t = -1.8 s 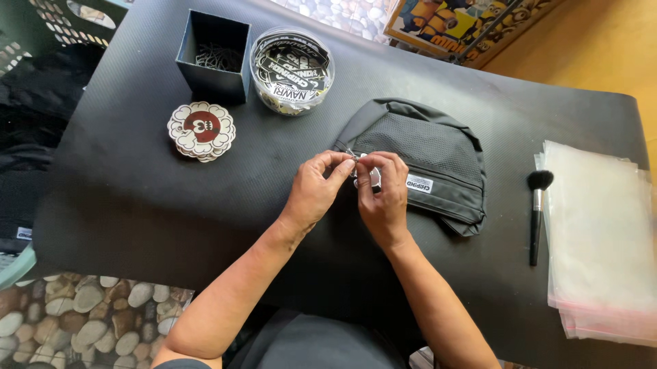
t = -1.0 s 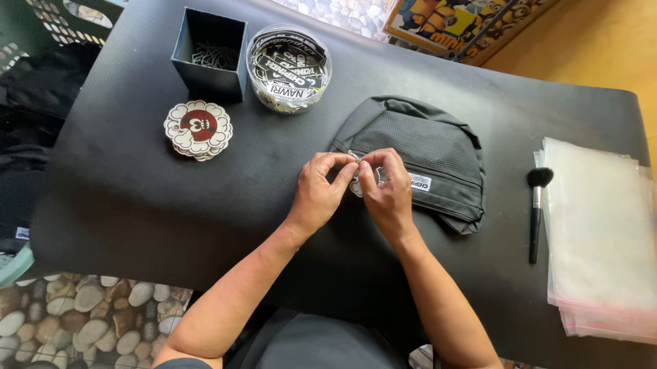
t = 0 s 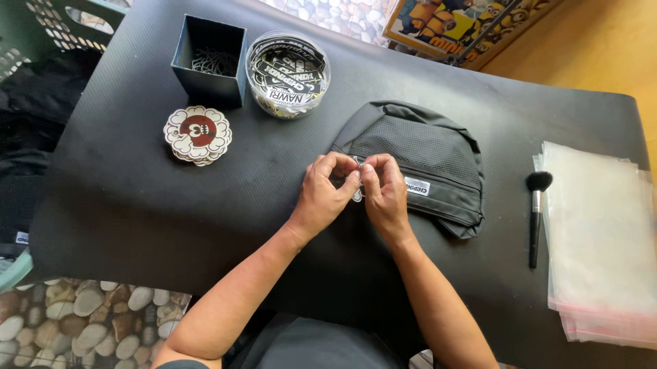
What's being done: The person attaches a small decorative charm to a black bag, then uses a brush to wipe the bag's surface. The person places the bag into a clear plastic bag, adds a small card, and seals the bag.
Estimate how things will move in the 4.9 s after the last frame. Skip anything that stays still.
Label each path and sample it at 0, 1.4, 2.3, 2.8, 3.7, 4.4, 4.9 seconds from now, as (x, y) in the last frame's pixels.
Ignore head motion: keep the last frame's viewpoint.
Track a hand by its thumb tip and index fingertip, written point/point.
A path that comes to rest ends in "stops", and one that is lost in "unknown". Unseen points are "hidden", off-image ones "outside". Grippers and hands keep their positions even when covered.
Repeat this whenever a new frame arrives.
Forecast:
skull-and-crossbones tag charm: (358, 186) (361, 187) (360, 191) (362, 188) (378, 170) (369, 167) (369, 167)
left hand: (359, 175)/(356, 169) (362, 173)/(359, 170) (362, 170)/(357, 165) (362, 170)/(357, 166) (356, 172)/(353, 170) (350, 172)/(345, 160) (382, 176)/(361, 147)
right hand: (369, 164)/(367, 166) (374, 165)/(372, 164) (374, 168)/(371, 162) (358, 205)/(378, 178) (389, 163)/(393, 144) (416, 154)/(421, 140) (439, 173)/(458, 147)

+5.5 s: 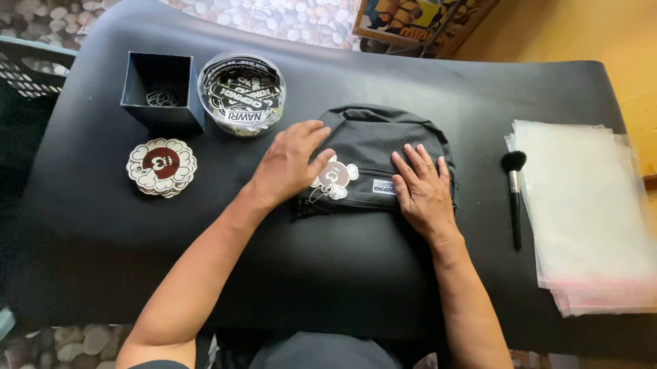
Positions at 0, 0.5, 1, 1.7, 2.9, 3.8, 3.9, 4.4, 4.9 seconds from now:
black makeup brush: (515, 196) (515, 196) (511, 189) (371, 167) (451, 162) (430, 137) (413, 137) (432, 113) (487, 158)
left hand: (332, 154)/(329, 131) (324, 152)/(311, 129) (315, 138)/(307, 139) (312, 134)/(309, 142) (338, 125)/(333, 103) (356, 106)/(346, 111) (356, 107)/(346, 110) (356, 108)/(348, 110) (354, 115)/(351, 104)
right hand: (394, 179)/(393, 155) (433, 168)/(449, 146) (508, 203)/(515, 197) (386, 179)/(383, 172) (458, 183)/(461, 171) (441, 149)/(437, 141) (422, 142)/(420, 139) (448, 102)/(444, 112) (510, 138)/(500, 155)

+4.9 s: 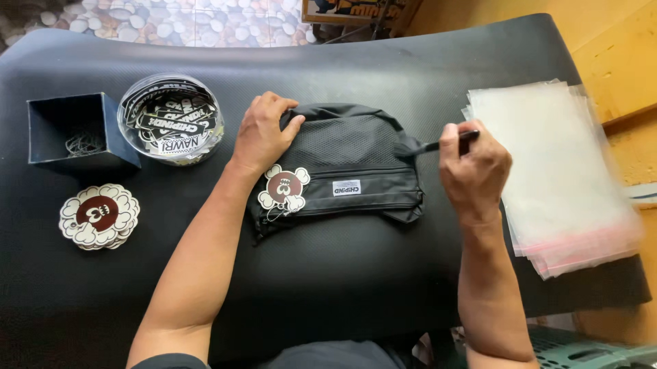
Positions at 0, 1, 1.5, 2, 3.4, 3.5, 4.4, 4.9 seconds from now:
black makeup brush: (436, 146) (387, 193) (342, 170) (302, 176) (413, 116) (406, 118) (382, 117) (351, 130)
left hand: (301, 119)/(295, 107) (297, 219)/(291, 179) (282, 228)/(272, 207) (279, 227)/(271, 206) (293, 210)/(273, 179) (304, 183)/(281, 146) (323, 165)/(310, 129) (324, 165)/(310, 129)
right hand: (456, 120)/(451, 138) (401, 188)/(401, 189) (352, 173)/(349, 168) (315, 176)/(312, 170) (432, 122)/(426, 115) (422, 128)/(418, 120) (398, 133)/(396, 121) (353, 131)/(356, 126)

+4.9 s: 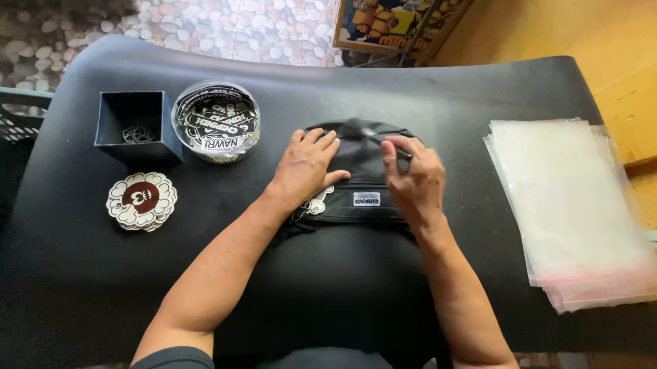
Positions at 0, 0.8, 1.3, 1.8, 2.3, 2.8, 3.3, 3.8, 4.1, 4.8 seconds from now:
black zippered bag: (359, 176) (364, 176) (364, 176) (363, 177) (364, 176) (363, 177) (367, 177) (365, 178) (367, 177) (390, 195)
black makeup brush: (380, 144) (479, 178) (433, 227) (428, 204) (348, 224) (433, 161) (473, 196) (441, 182) (437, 177) (537, 136)
left hand: (347, 176)/(338, 142) (335, 161)/(332, 140) (336, 161)/(332, 142) (338, 157)/(331, 142) (328, 140)/(325, 131) (325, 139)/(320, 131) (315, 178)/(325, 166) (265, 216)/(298, 199) (278, 215)/(307, 202) (269, 168)/(281, 168)
right hand: (382, 144)/(385, 141) (480, 185)/(480, 179) (453, 231)/(442, 227) (430, 223)/(430, 210) (367, 231)/(359, 220) (429, 179)/(431, 164) (460, 216)/(458, 202) (441, 228)/(440, 202) (442, 225)/(437, 200) (513, 192)/(520, 173)

